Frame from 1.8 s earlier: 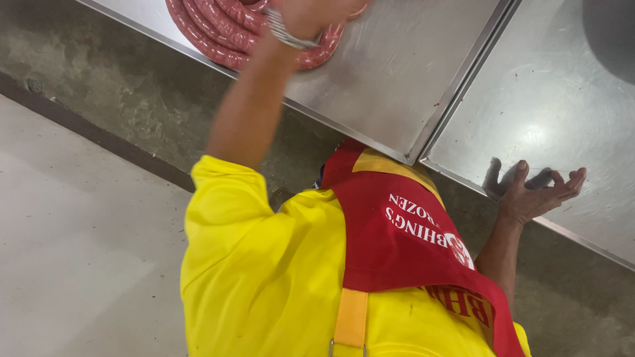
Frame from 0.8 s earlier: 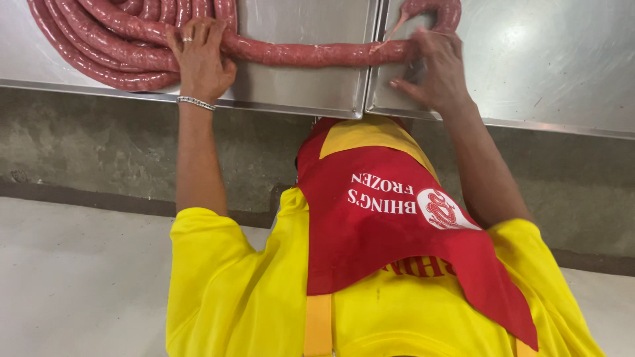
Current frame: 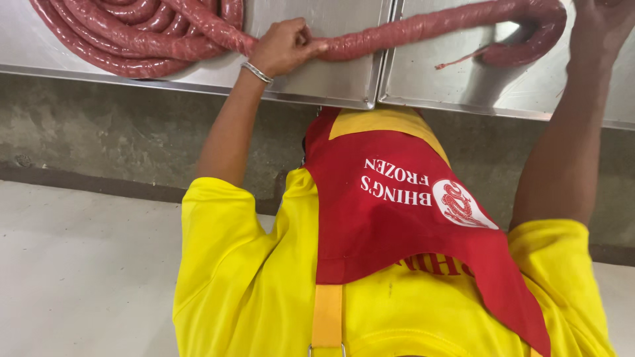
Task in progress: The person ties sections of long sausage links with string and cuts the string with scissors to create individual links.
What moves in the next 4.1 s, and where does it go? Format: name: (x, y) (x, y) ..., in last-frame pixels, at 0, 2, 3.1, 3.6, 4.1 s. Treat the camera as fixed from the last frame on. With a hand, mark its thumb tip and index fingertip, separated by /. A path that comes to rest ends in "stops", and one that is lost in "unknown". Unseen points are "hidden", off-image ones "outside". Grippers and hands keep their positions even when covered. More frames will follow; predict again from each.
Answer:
long coiled red sausage: (248, 44) (276, 57) (277, 47) (282, 55) (262, 48)
left hand: (326, 49)/(307, 42) (345, 77)/(338, 61) (361, 78)/(341, 60) (348, 98)/(327, 71) (320, 74)/(312, 66)
right hand: (569, 11)/outside (494, 37)/(511, 1) (468, 21)/(473, 1) (384, 109)/(379, 70) (451, 88)/(451, 66)

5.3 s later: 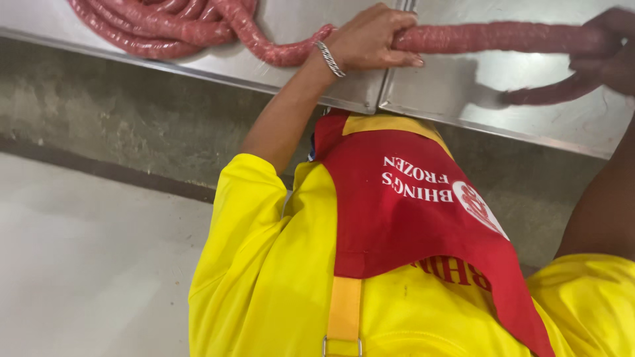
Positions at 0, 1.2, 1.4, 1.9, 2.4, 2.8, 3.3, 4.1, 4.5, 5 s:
long coiled red sausage: (283, 55) (318, 16) (321, 1) (288, 5) (286, 16) (289, 29) (319, 49) (322, 55) (310, 53) (369, 88)
thin piece of string: hidden hidden hidden (600, 145) hidden hidden hidden (569, 64) (558, 57) (558, 71)
left hand: (419, 69)/(404, 39) (455, 105)/(460, 78) (461, 98)/(451, 68) (541, 7)/outside outside (459, 100)/(449, 81) (465, 116)/(487, 88) (482, 106)/(493, 83) (475, 103)/(486, 86) (506, 127)/(517, 98)
right hand: (518, 98)/(521, 73) (556, 92)/(560, 94) (614, 99)/(609, 98) outside outside (601, 131)/outside (596, 124)/outside (514, 120)/(532, 68) (502, 100)/(503, 76) (534, 121)/(535, 110)

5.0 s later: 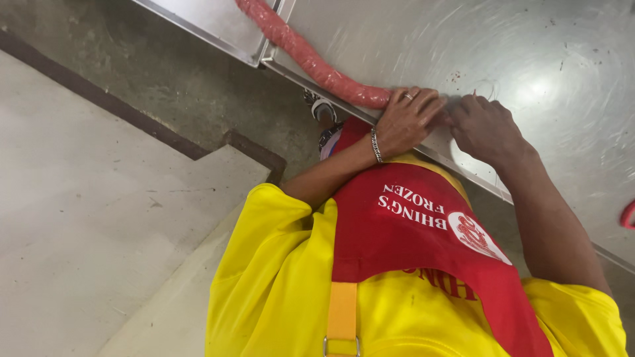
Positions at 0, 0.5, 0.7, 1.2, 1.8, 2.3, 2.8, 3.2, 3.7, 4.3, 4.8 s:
long coiled red sausage: (303, 55) (252, 40) (236, 30) (245, 20) (254, 24) (256, 4) (252, 2) (254, 5) (259, 17) outside outside
thin piece of string: (494, 75) (479, 90) (484, 95) (437, 121) hidden hidden hidden hidden (569, 104) stops
left hand: (432, 126)/(443, 96) (431, 109)/(453, 84) (444, 89)/(457, 82) (422, 79)/(429, 72) (421, 124)/(423, 100) (420, 126)/(428, 102) (421, 131)/(437, 104) (456, 132)/(464, 114) (461, 113)/(453, 122) (450, 77)/(450, 91) (448, 86)/(451, 98)
right hand: (454, 123)/(459, 111) (441, 128)/(443, 117) (440, 124)/(442, 111) (449, 123)/(454, 105) (455, 119)/(446, 100) (430, 127)/(444, 131) (440, 120)/(443, 125) (465, 124)/(466, 129) (511, 120)/(493, 125) outside unknown

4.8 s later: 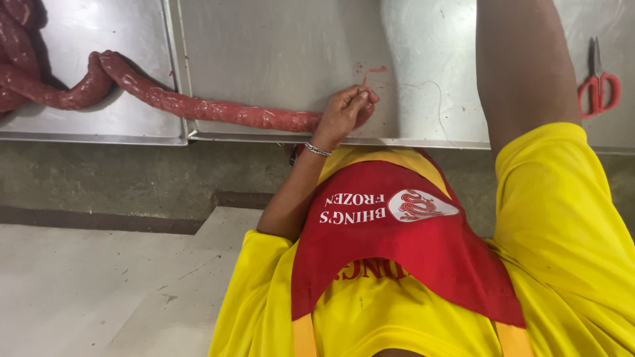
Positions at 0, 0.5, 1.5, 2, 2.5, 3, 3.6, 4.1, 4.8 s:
long coiled red sausage: (144, 89) (154, 103) (188, 109) (178, 110) (177, 108) (176, 136) (229, 94) (215, 114) (189, 106)
thin piece of string: (433, 85) (433, 85) (403, 108) (373, 122) (405, 102) (400, 120) (469, 119) (542, 118) (516, 109)
red-handled scissors: (598, 85) (598, 85) (598, 85) (598, 85) (598, 85) (598, 85) (598, 85) (599, 104) (399, 114)
left hand: (367, 92)/(375, 101) (367, 93)/(374, 100) (355, 103)/(359, 111) (334, 79)/(344, 80) (343, 93)/(350, 95) (310, 83)/(318, 87) (376, 71)/(384, 74) (319, 59)/(330, 58) (358, 70)/(366, 68)

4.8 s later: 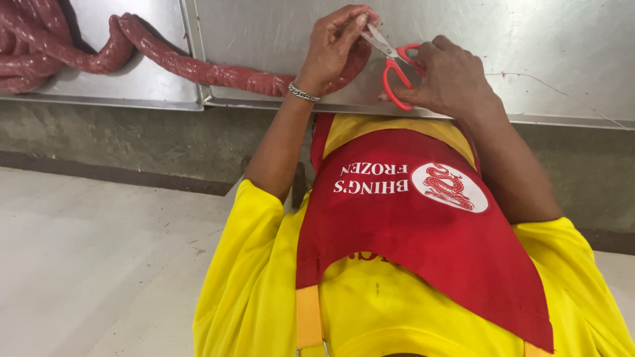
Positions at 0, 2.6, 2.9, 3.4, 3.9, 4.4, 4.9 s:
long coiled red sausage: (154, 50) (239, 3) (239, 3) (120, 42) (64, 49) (69, 54) outside
thin piece of string: (541, 82) (541, 82) (541, 82) (509, 35) (481, 55) (460, 68) (443, 81)
red-handled scissors: (395, 61) outside outside outside stops
left hand: (364, 18)/(373, 16) outside outside (363, 47)/(357, 30) (436, 80)/(440, 82) (415, 27)/(424, 34) (425, 40)/(427, 8)
right hand: (388, 94)/(419, 63) (618, 64)/outside (632, 61)/outside (378, 34)/(375, 11) (625, 42)/(615, 50) (550, 96)/(553, 94) (424, 59)/(422, 43)

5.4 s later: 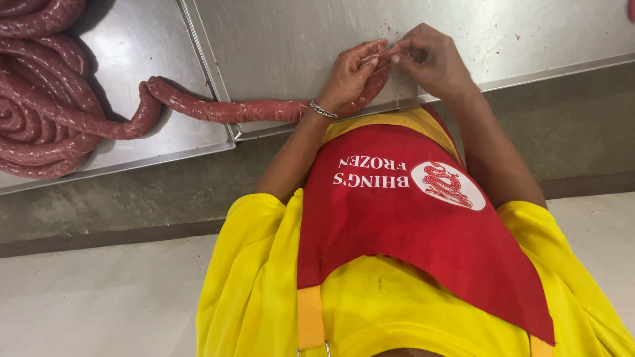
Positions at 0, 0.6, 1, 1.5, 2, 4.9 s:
long coiled red sausage: (161, 89) (160, 90) (156, 91) (162, 100) (155, 96) (178, 104)
thin piece of string: (389, 69) (394, 89) (402, 63) (439, 70) (378, 70) (357, 40)
red-handled scissors: (632, 10) (632, 10) (632, 10) (632, 10) (632, 10) (467, 46)
left hand: (377, 59)/(385, 41) (385, 76)/(388, 53) (373, 62)/(382, 59) (357, 49)/(366, 49) (379, 61)/(381, 46) outside
right hand: (393, 54)/(393, 48) (394, 60)/(396, 63) (422, 52)/(416, 49) (505, 76)/(506, 77) (381, 89)/(381, 75) (475, 58)/(493, 45)

